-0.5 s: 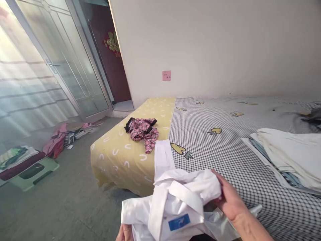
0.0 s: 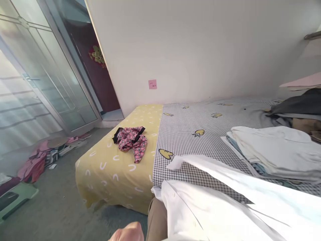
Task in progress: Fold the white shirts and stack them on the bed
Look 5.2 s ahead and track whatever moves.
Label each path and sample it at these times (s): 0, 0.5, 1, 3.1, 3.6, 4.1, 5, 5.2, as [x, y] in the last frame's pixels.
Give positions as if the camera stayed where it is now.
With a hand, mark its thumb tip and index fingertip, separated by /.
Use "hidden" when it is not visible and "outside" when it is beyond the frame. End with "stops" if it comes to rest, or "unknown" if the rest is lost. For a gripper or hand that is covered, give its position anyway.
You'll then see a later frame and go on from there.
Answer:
white collared shirt: [183, 188] [208, 155] [193, 163] [173, 148] [178, 143] [195, 149] [186, 156] [188, 155]

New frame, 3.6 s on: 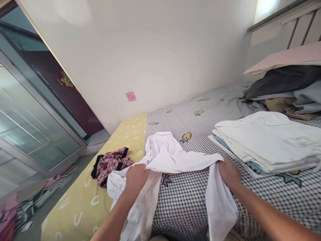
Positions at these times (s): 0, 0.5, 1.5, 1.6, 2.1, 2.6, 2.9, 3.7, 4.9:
white collared shirt: [165, 161] [184, 164] [179, 171] [179, 173] [179, 180] [181, 180] [177, 184] [194, 195] hidden
left hand: [148, 169]/[145, 173] [203, 193]/[200, 176] unknown
right hand: [219, 157]/[214, 157] [214, 136]/[218, 125] [224, 170]/[219, 165] [224, 171]/[220, 164] [226, 171]/[223, 165] [237, 215]/[234, 209] [209, 201]/[204, 178] outside/[282, 226] unknown

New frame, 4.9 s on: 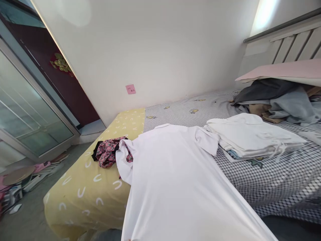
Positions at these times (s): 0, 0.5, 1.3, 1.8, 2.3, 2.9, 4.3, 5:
white collared shirt: hidden hidden [169, 157] [169, 157] [172, 160] [170, 165] [175, 163] [173, 159]

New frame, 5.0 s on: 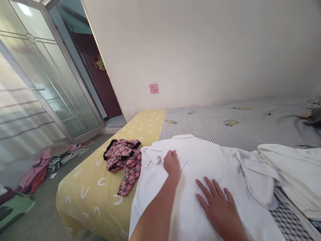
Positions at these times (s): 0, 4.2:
white collared shirt: [193, 187] [215, 227]
left hand: [175, 153]/[179, 156] outside
right hand: [200, 195]/[198, 182] outside

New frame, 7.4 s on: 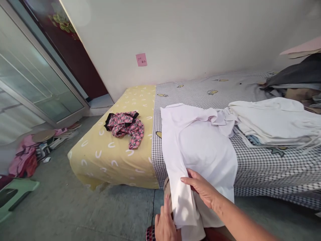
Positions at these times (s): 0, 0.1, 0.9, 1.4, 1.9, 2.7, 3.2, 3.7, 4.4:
white collared shirt: [198, 151] [200, 152] [199, 153] [203, 153] [200, 151] [199, 158] [198, 146] [193, 138] [194, 133]
right hand: [181, 180]/[178, 174] [183, 179]/[182, 176] [187, 187]/[186, 179] [192, 195]/[187, 190] [198, 193]/[188, 190] [186, 204]/[186, 199] unknown

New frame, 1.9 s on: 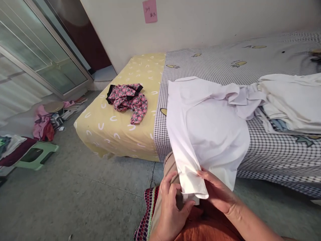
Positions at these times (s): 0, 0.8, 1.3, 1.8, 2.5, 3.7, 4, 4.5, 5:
white collared shirt: [206, 131] [203, 138] [205, 125] [199, 118] [202, 111] [200, 116] stops
right hand: [195, 170]/[185, 166] [181, 177]/[182, 173] unknown

